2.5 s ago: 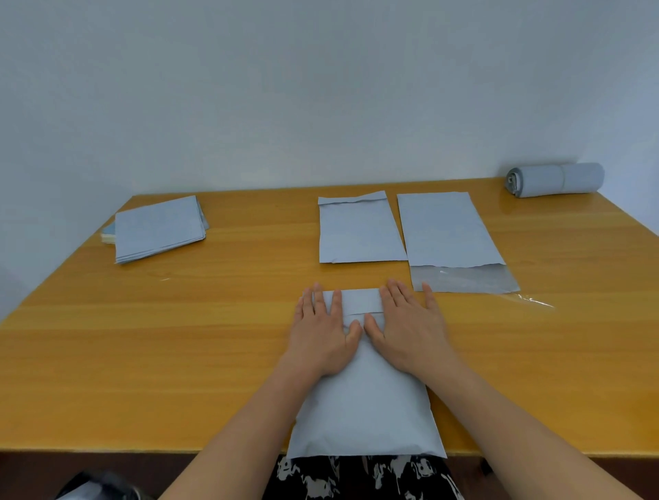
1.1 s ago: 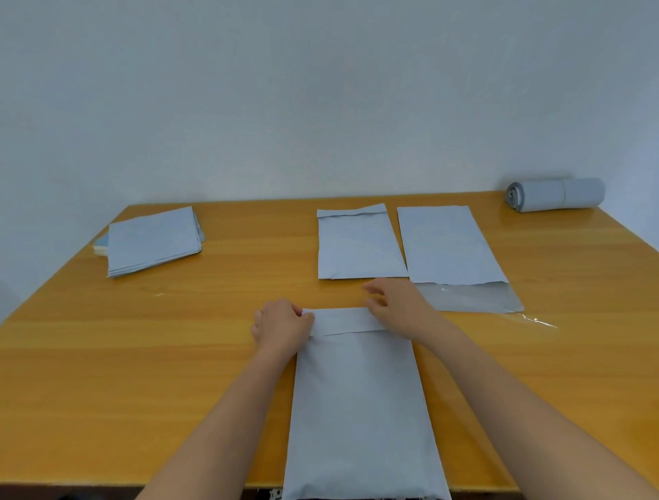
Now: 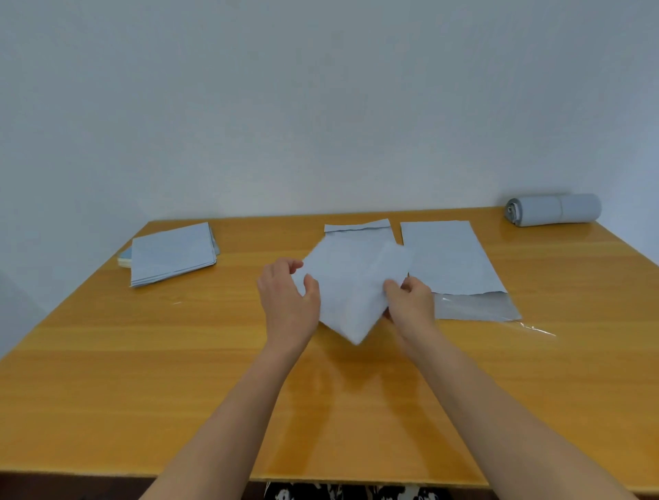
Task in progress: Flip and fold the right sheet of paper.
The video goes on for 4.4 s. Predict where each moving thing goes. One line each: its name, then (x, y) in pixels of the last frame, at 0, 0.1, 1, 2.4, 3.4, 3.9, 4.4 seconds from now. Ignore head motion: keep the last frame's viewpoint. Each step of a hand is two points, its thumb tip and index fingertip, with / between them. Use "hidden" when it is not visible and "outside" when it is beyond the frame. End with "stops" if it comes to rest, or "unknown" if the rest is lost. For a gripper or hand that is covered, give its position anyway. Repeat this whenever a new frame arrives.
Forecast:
gray poly mailer: (352, 285) (346, 295) (341, 310) stops
left hand: (306, 272)/(301, 261) (314, 283)/(311, 277) (338, 345)/(326, 318) (305, 343)/(300, 368) (312, 347)/(321, 375) (321, 361)/(316, 365) (318, 370)/(318, 374)
right hand: (387, 282)/(385, 292) (372, 307)/(372, 304) (391, 338)/(378, 314) (384, 348)/(380, 343) (386, 349)/(385, 344) (351, 350)/(341, 344) (317, 362)/(315, 354)

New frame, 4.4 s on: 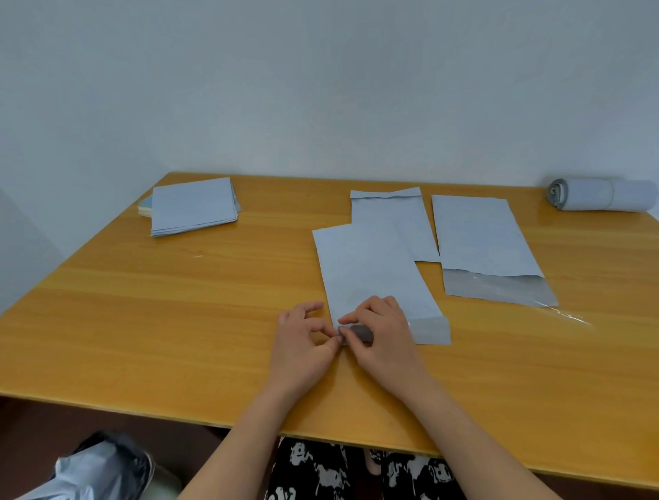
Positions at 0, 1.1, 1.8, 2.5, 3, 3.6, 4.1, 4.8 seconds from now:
clear plastic backing strip: hidden (363, 324) (390, 312) (421, 306) (439, 304) (453, 305) (455, 304) (514, 315)
left hand: (341, 335)/(342, 340) (341, 332)/(336, 319) (361, 332)/(348, 316) (362, 338)/(371, 331) (360, 338)/(372, 332) (361, 335)/(371, 331) (362, 336)/(370, 331) (369, 326)/(371, 323)
right hand: (341, 327)/(339, 320) (352, 317)/(351, 319) (382, 307)/(381, 310) (418, 299)/(415, 302) (441, 288)/(438, 291) (461, 291)/(459, 280) (461, 301)/(457, 293) (529, 295)/(527, 291)

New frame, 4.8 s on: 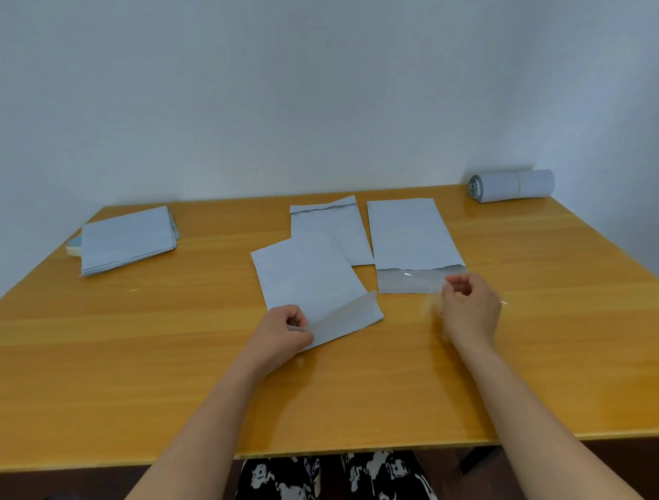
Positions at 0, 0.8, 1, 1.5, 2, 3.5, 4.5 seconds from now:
clear plastic backing strip: (438, 304) (451, 303) (467, 307) stops
left hand: (305, 335)/(305, 332) (305, 338)/(304, 334) (303, 340)/(302, 336) (294, 337)/(293, 328) (290, 338)/(278, 309) (274, 364)/(278, 358) (269, 350)/(271, 357)
right hand: (448, 284)/(445, 280) (479, 289)/(481, 259) (401, 300)/(388, 270) (353, 309)/(356, 304) (351, 307)/(354, 313) (294, 357)/(284, 337) (275, 373)/(271, 341)

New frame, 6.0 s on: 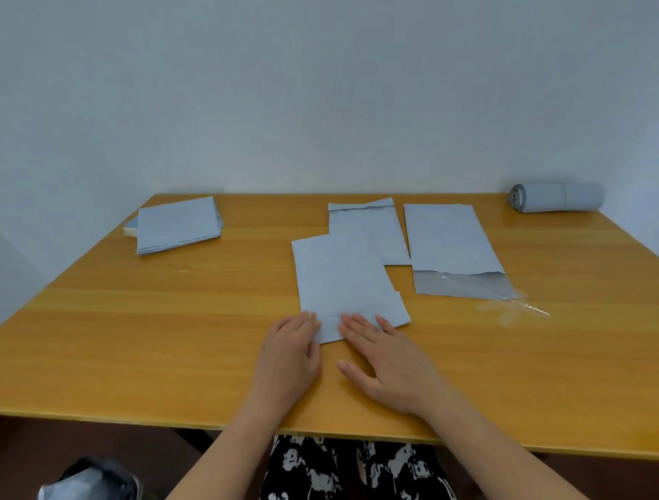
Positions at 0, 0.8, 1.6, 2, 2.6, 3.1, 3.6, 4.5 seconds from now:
left hand: (310, 338)/(320, 329) (321, 339)/(336, 318) (341, 334)/(356, 306) (337, 330)/(352, 315) (362, 333)/(362, 304) (362, 353)/(349, 305) (363, 331)/(349, 295) (353, 347)/(349, 307)
right hand: (339, 360)/(338, 318) (348, 345)/(345, 314) (354, 344)/(354, 307) (359, 332)/(364, 300) (361, 352)/(362, 308) (391, 347)/(398, 306) (365, 327)/(361, 296) (361, 339)/(363, 301)

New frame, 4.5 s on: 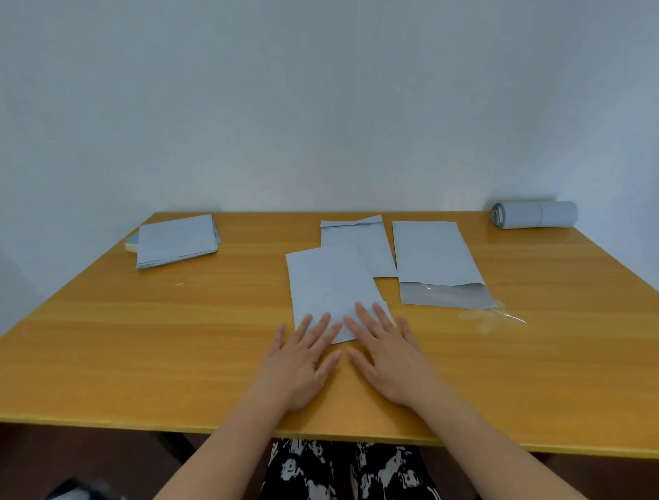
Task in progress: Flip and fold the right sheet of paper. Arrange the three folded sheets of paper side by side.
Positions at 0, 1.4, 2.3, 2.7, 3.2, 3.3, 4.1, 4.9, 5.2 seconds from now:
gray poly mailer: (335, 292) (339, 310) (293, 251) (285, 260) (277, 247) stops
gray poly mailer: (358, 241) (358, 241) (358, 241) (358, 241) (358, 241) (358, 241) (346, 245) (327, 218) (338, 250)
left hand: (340, 351)/(338, 316) (302, 318)/(296, 318) (267, 256)/(248, 253) (319, 272)/(310, 265) (318, 271)/(315, 262) (318, 272)/(312, 259) (319, 279)/(317, 263) (295, 230)/(303, 225) (296, 216)/(294, 216)
right hand: (348, 345)/(351, 310) (368, 303)/(377, 315) (343, 260)/(344, 242) (345, 273)/(347, 259) (340, 274)/(341, 261) (339, 273)/(342, 260) (356, 294)/(349, 290) (370, 210)/(370, 214) (379, 247)/(378, 247)

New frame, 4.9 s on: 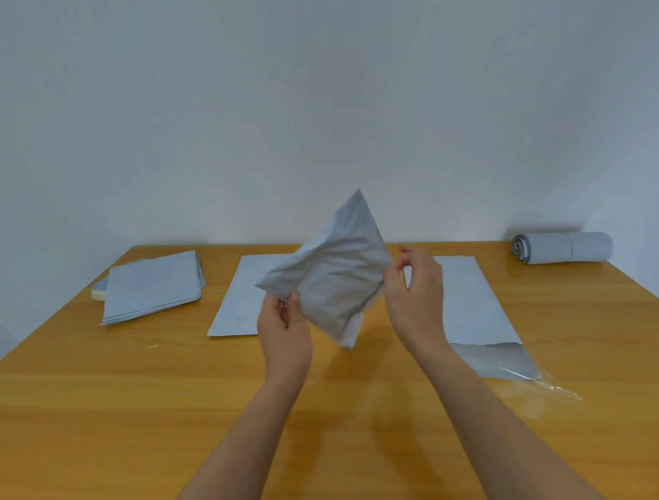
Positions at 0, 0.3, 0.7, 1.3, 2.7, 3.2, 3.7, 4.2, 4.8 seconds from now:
gray poly mailer: (332, 272) (344, 307) (369, 299) (355, 292) stops
gray poly mailer: (472, 311) (472, 311) (472, 311) (472, 311) (465, 302) (375, 372) (368, 389) (355, 407) (379, 423)
left hand: (292, 290)/(302, 285) (293, 269)/(290, 266) (364, 350)/(352, 320) (362, 348)/(346, 314) (452, 269)/(451, 275) (331, 340)/(328, 349) (317, 418)/(311, 401) (284, 370)/(274, 372) (319, 403)/(301, 377)
right hand: (386, 266)/(386, 270) (394, 303)/(394, 304) (369, 335)/(373, 308) (372, 344)/(378, 309) (509, 368)/(510, 348) (516, 383)/(514, 348) (413, 389)/(404, 361) (364, 418)/(355, 401) (381, 402)/(379, 395)

